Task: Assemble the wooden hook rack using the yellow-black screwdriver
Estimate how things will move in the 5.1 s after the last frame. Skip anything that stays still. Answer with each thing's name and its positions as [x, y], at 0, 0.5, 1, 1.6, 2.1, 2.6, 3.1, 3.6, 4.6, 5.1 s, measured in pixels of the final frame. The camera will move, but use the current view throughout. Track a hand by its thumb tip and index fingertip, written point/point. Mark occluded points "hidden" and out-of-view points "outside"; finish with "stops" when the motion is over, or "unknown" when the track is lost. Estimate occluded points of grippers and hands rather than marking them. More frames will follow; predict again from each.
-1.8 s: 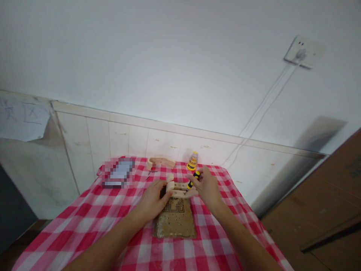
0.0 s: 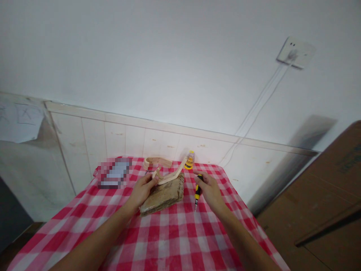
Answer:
yellow-black screwdriver: [198, 191] [192, 198] [191, 188] [189, 198] [192, 201] [195, 204] [198, 207] [197, 208] [208, 173] [178, 175]
cardboard base with two wooden hooks attached: [164, 194] [166, 198] [170, 200] [169, 202] [166, 199] [165, 202] [166, 203] [167, 204] [164, 216] [164, 216]
right hand: [195, 177]/[192, 172] [188, 182]/[185, 178] [186, 182]/[184, 175] [184, 183]/[182, 184] [182, 187]/[182, 180] unknown

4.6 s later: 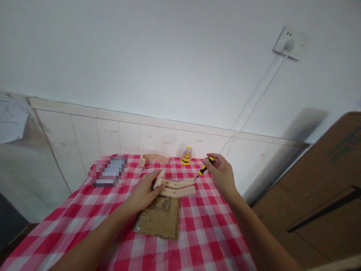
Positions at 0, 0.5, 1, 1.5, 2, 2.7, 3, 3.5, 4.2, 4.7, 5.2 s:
yellow-black screwdriver: [205, 167] [175, 171] [169, 172] [170, 170] [178, 168] [181, 172] [182, 172] [183, 171] [183, 172] [181, 172] [178, 174]
right hand: [202, 159]/[205, 155] [173, 166]/[173, 163] [171, 167]/[162, 165] [167, 166]/[169, 164] [175, 164]/[177, 165] [179, 168]/[180, 169] [180, 166]/[179, 167] [182, 164]/[182, 164] [182, 164]/[182, 164] [185, 170]/[176, 170] [186, 174]/[175, 172]

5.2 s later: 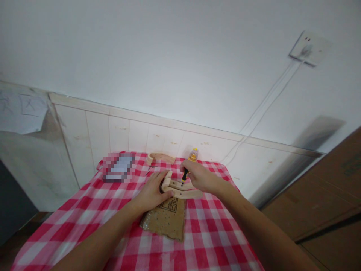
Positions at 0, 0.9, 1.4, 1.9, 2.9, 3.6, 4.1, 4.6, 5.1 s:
yellow-black screwdriver: [185, 175] [188, 174] [188, 174] [213, 172] [201, 204] [202, 203] [203, 207] [203, 208] [211, 220]
cardboard base with two wooden hooks attached: [168, 211] [167, 211] [167, 210] [165, 210] [167, 194] [167, 193] [171, 198] [171, 199] [164, 211]
left hand: [171, 191]/[170, 171] [171, 191]/[170, 171] [171, 191]/[170, 172] [167, 181]/[168, 171] [167, 175]/[164, 180] unknown
right hand: [194, 175]/[182, 173] [188, 172]/[186, 166] [186, 170]/[189, 168] [214, 155]/[216, 165] [184, 180]/[188, 185] [186, 180]/[186, 186] [187, 187]/[186, 186] [187, 190]/[188, 190] [196, 205]/[195, 192]

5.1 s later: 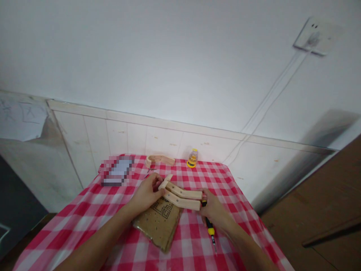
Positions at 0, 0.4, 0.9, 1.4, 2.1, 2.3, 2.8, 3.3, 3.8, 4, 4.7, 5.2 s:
yellow-black screwdriver: [210, 226] [210, 239] [209, 234] [225, 215] [200, 221] [201, 220] [214, 198] [196, 178] [189, 176] stops
cardboard base with two wooden hooks attached: [162, 216] [162, 216] [162, 215] [168, 210] [166, 199] [166, 198] [169, 201] [174, 211] stops
left hand: [166, 190]/[162, 183] [165, 191]/[163, 186] [165, 190]/[165, 187] [168, 188]/[164, 186] [166, 176]/[163, 182] [166, 176]/[163, 182] [165, 177]/[163, 179] [168, 191]/[166, 186] stops
right hand: [194, 209]/[194, 196] [194, 204]/[195, 209] [192, 205]/[195, 211] [216, 183]/[218, 195] [183, 186]/[183, 192] [183, 183]/[184, 191] [208, 178]/[207, 178] [193, 168]/[194, 163] [189, 171]/[187, 168] [189, 171]/[187, 170] [190, 177]/[183, 168] [189, 176]/[189, 171]

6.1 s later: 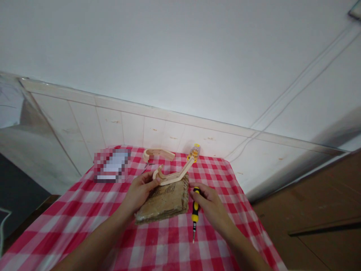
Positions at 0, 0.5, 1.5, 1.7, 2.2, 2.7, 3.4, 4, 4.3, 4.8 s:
yellow-black screwdriver: [195, 211] [203, 198] [211, 215] [213, 214] [217, 205] [214, 196] [197, 178] [198, 179] [199, 179] [205, 195]
cardboard base with two wooden hooks attached: [165, 198] [169, 202] [169, 206] stops
single curved wooden hook: [160, 152] [160, 152] [160, 152] [160, 152] [160, 152] [160, 152] [162, 152] [161, 149] [160, 141] [179, 169]
left hand: [165, 178]/[162, 178] [165, 181]/[163, 177] [163, 189]/[162, 175] [162, 189]/[160, 175] unknown
right hand: [191, 191]/[186, 188] [200, 183]/[197, 181] [195, 186]/[196, 192] [200, 181]/[200, 190] [207, 176]/[204, 182] [208, 171]/[209, 178] [197, 182]/[193, 174] [198, 182]/[192, 175] [197, 180]/[193, 177] [195, 201]/[196, 194]

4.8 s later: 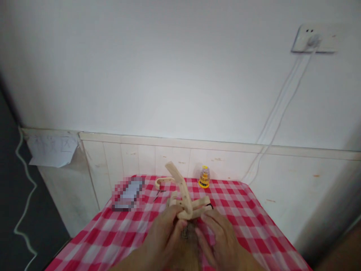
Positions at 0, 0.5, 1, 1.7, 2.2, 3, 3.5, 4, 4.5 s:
cardboard base with two wooden hooks attached: [186, 237] [186, 237] [186, 237] [186, 237] [176, 238] [181, 211] [180, 210] [180, 208] [175, 206]
single curved wooden hook: [183, 188] [195, 202] [193, 208] [179, 221] [178, 221] [178, 218] [176, 215] [173, 214] [191, 211]
left hand: [183, 219]/[188, 218] [172, 229]/[182, 221] [171, 236]/[176, 232] [160, 201]/[161, 207] [170, 223]/[172, 216] [179, 227]/[178, 202] [179, 222]/[176, 202] [176, 214]/[173, 206] [175, 217]/[169, 200]
right hand: [204, 227]/[202, 214] [212, 216]/[217, 199] [213, 212]/[213, 200] [194, 225]/[197, 228] [193, 224]/[194, 230] [193, 215]/[197, 213] [194, 215]/[196, 216] [190, 220]/[194, 228] [206, 211]/[213, 226]

